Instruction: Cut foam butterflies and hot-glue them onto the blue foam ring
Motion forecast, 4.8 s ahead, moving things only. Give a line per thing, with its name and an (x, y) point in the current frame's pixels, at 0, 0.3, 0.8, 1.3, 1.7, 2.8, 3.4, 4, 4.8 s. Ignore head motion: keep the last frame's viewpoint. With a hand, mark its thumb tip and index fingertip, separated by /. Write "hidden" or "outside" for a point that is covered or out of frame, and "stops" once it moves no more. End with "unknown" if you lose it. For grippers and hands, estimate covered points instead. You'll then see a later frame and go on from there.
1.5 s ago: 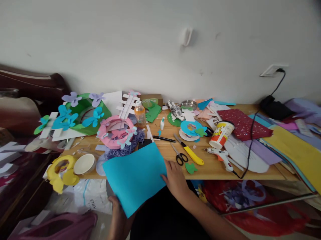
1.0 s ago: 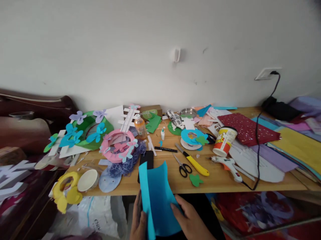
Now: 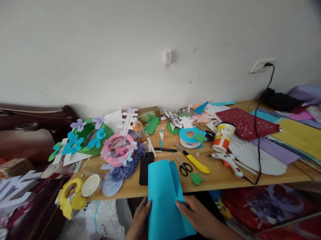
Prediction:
blue foam sheet: (166, 201) (168, 200) (171, 199) (176, 203) (175, 203) (175, 218) (175, 214) (178, 215) (181, 201)
left hand: (150, 200)/(153, 191) (157, 200)/(154, 187) (160, 196)/(158, 185) (165, 201)/(162, 189) (165, 197)/(162, 189) (158, 190)/(160, 190) (152, 190)/(155, 195) (153, 188)/(155, 190) (163, 185)/(165, 195)
right hand: (175, 202)/(175, 214) (178, 196)/(176, 202) (185, 183)/(184, 190) (187, 172)/(185, 173) (187, 171)/(184, 172) (181, 180)/(180, 178) (183, 176)/(185, 183) (184, 175)/(190, 184) (186, 168)/(184, 164)

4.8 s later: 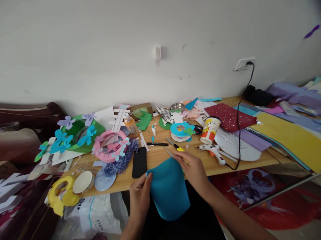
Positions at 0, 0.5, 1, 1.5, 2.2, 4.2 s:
blue foam sheet: (169, 189) (175, 219) (194, 170) (162, 180) (150, 175) hidden
black-handled scissors: (170, 153) (170, 153) (170, 153) (170, 153) (172, 160) (166, 191)
left hand: (152, 176)/(154, 186) (165, 185)/(167, 197) (168, 198)/(173, 205) (146, 212)/(165, 189) (148, 183)/(146, 180) unknown
right hand: (173, 159)/(173, 156) (161, 180)/(161, 186) (200, 134)/(198, 138) (186, 194)/(182, 198) (177, 162)/(177, 161) (166, 200)/(163, 201)

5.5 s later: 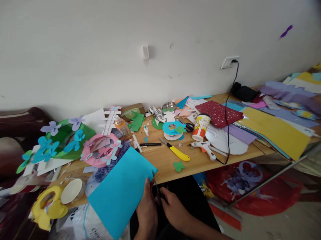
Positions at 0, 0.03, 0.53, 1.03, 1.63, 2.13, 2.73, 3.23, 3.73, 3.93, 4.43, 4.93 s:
blue foam sheet: (122, 190) (122, 190) (119, 190) (122, 186) (125, 176) (131, 163) (130, 161) (144, 157) (156, 155) (163, 155) (169, 154) (173, 156)
black-handled scissors: (158, 192) (158, 192) (159, 190) (161, 189) (163, 185) (165, 184) (166, 186) (167, 188) stops
left hand: (149, 178)/(149, 177) (149, 179)/(149, 178) (148, 180)/(145, 179) (150, 180)/(143, 178) (149, 182)/(144, 182) (147, 179)/(148, 184) (154, 177)/(152, 189) (153, 180)/(148, 189) (152, 178)/(150, 179) (152, 174)/(150, 183) (151, 176)/(149, 183) (153, 177)/(148, 185)
right hand: (160, 200)/(153, 198) (160, 199)/(153, 198) (160, 198)/(154, 198) (163, 196)/(157, 197) (166, 195)/(161, 196) (171, 194)/(165, 194) (173, 196)/(167, 197) (174, 198)/(170, 198) (173, 196)/(166, 192) stops

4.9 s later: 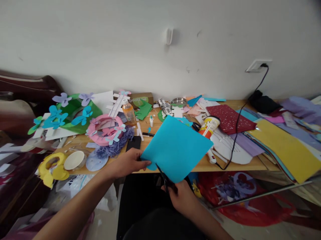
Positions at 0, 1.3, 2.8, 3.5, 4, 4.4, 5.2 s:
blue foam sheet: (176, 148) (180, 154) (136, 142) (135, 151) (137, 149) (136, 150) (148, 151)
black-handled scissors: (164, 177) (162, 177) (166, 189) (161, 181) (160, 177) (159, 175) (160, 178)
left hand: (152, 163)/(146, 169) (153, 164)/(145, 170) (145, 157)/(142, 154) (145, 161)/(144, 160) (149, 160)/(148, 158) (151, 161)/(150, 159) (155, 162)/(152, 161)
right hand: (167, 186)/(161, 182) (164, 184)/(161, 178) (167, 199)/(171, 205) (165, 192)/(163, 191) (164, 188)/(163, 188) (163, 187)/(162, 186) (161, 186)/(161, 189)

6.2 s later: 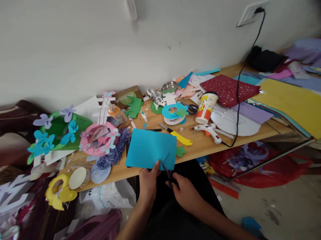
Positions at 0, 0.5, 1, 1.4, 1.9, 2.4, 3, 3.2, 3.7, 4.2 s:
blue foam sheet: (151, 149) (156, 149) (162, 147) (165, 147) (172, 150) (181, 154) (187, 171) (182, 165) (178, 162) (176, 168)
black-handled scissors: (169, 175) (171, 176) (171, 175) (171, 176) (171, 174) (172, 175) (173, 173) (174, 173) (172, 169) (173, 172)
left hand: (159, 161)/(160, 168) (161, 165)/(159, 168) (163, 166)/(165, 163) (161, 166)/(162, 164) (161, 166)/(162, 168) (163, 169)/(164, 173) (162, 168)/(161, 176) (160, 170)/(159, 178) (159, 161)/(158, 161) (158, 167)/(158, 169)
right hand: (172, 183)/(169, 184) (175, 185)/(171, 186) (177, 184)/(173, 185) (176, 184)/(172, 184) (176, 183)/(171, 182) (178, 182)/(173, 181) (181, 180)/(177, 173) (181, 180)/(176, 174) (177, 176)/(175, 173) (180, 181)/(174, 172)

